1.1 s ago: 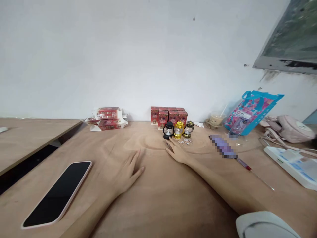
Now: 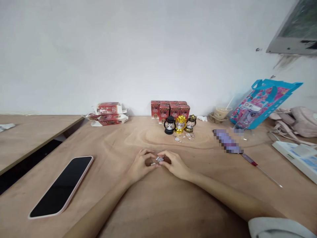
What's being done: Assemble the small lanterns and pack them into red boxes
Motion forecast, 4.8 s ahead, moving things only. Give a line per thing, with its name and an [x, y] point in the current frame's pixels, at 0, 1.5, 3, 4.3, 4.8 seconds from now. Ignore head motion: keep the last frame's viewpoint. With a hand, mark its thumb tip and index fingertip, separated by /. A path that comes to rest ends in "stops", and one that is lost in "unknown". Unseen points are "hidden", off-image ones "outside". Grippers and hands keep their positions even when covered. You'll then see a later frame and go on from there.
small black lantern: [170, 126] [158, 137] [150, 148] [147, 149] [143, 150]
small white battery cover: [160, 159] [170, 152] [170, 152] [170, 152] hidden
left hand: [157, 164]/[158, 160] [149, 159]/[148, 162] [140, 152]/[141, 154] [151, 160]/[139, 146] [142, 156]/[139, 148]
right hand: [161, 162]/[158, 158] [165, 130]/[163, 130] [159, 142]/[158, 139] [159, 143]/[157, 144] [158, 161]/[158, 161]

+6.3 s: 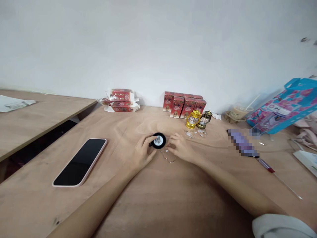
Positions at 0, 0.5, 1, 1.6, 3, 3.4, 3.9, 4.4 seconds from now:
right hand: [165, 146]/[165, 148] [162, 140]/[160, 141] [160, 146]/[159, 139] [172, 144]/[168, 143] [163, 146]/[159, 148] [165, 147]/[158, 147] [165, 148]/[157, 148] [161, 153]/[158, 144]

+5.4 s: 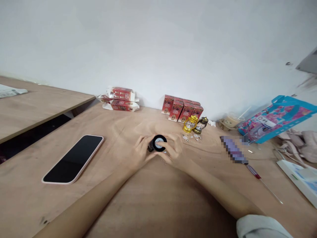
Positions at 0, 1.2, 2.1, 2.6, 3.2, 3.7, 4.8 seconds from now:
left hand: [158, 150]/[157, 136] [154, 148]/[156, 144] [155, 149]/[159, 143] [155, 149]/[158, 142] stops
right hand: [157, 152]/[158, 144] [163, 155]/[161, 156] [164, 141]/[160, 144] [166, 141]/[161, 143] [165, 141]/[160, 142] [165, 146]/[158, 144] [161, 149]/[157, 140]

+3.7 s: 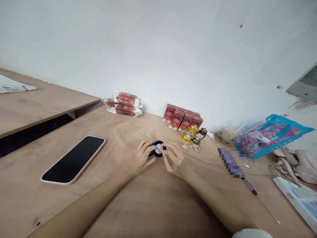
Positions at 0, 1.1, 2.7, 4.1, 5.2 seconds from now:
small black lantern: [158, 149] [156, 149] [145, 144] stops
small white battery cover: [158, 149] [157, 149] [138, 140] hidden hidden
left hand: [154, 155]/[157, 148] [154, 155]/[157, 148] [144, 145]/[139, 133] [145, 139]/[140, 140] [145, 140]/[142, 138]
right hand: [165, 153]/[159, 151] [161, 156]/[158, 147] [167, 180]/[161, 175] [165, 146]/[164, 147] [166, 146]/[165, 147]

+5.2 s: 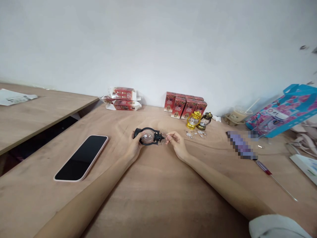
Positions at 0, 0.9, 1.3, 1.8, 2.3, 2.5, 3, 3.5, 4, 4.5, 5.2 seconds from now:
small black lantern: [148, 137] [150, 139] [150, 138] [152, 139] [153, 135] [151, 133] [155, 134] [165, 138] [164, 138] [169, 137] [178, 132]
red box with white flaps: [124, 105] [124, 105] [124, 105] [124, 105] [124, 105] [124, 105] [124, 105] [124, 105] [124, 105] [124, 105] [130, 104]
thin wire lantern handle: [164, 138] [164, 140] [163, 141] [165, 141] [168, 132] hidden hidden hidden hidden hidden hidden
left hand: [146, 132]/[143, 131] [147, 136]/[143, 129] [147, 136]/[143, 130] [150, 135]/[145, 132] [151, 133]/[145, 133] [144, 129]/[142, 132] [150, 133]/[147, 133] [162, 147]/[159, 135] [162, 148]/[157, 133] [149, 129]/[150, 115] [134, 107]/[139, 107]
right hand: [168, 136]/[168, 137] [165, 138]/[165, 140] [165, 138]/[165, 141] [167, 141]/[166, 142] [171, 130]/[172, 127] [177, 140]/[178, 134] [158, 136]/[162, 129] [168, 141]/[169, 134] [163, 149]/[166, 134] [166, 144]/[171, 139] [183, 144]/[185, 134]

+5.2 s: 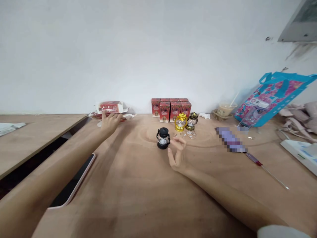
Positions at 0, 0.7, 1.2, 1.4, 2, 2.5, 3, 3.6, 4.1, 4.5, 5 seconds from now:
red box with white flaps: [116, 118] [140, 149] [139, 149] [138, 149] [140, 147] [139, 149] [143, 146] [132, 154] [130, 156] [130, 158] [131, 159]
left hand: [120, 120]/[125, 119] [144, 166]/[145, 145] [140, 158]/[141, 149] [142, 159]/[141, 153] [141, 165]/[144, 155] [140, 161]/[142, 154] [149, 167]/[146, 158] [144, 164]/[144, 158] [143, 165]/[143, 163] [145, 167]/[143, 165] [148, 167]/[144, 156]
right hand: [169, 150]/[168, 140] [150, 162]/[143, 153] [153, 155]/[156, 154] [155, 157]/[153, 160] [156, 158]/[151, 156] [155, 170]/[142, 168] [156, 158]/[155, 148] [151, 166]/[147, 159] [148, 169]/[148, 163] [147, 170]/[149, 162] [147, 167]/[152, 160]

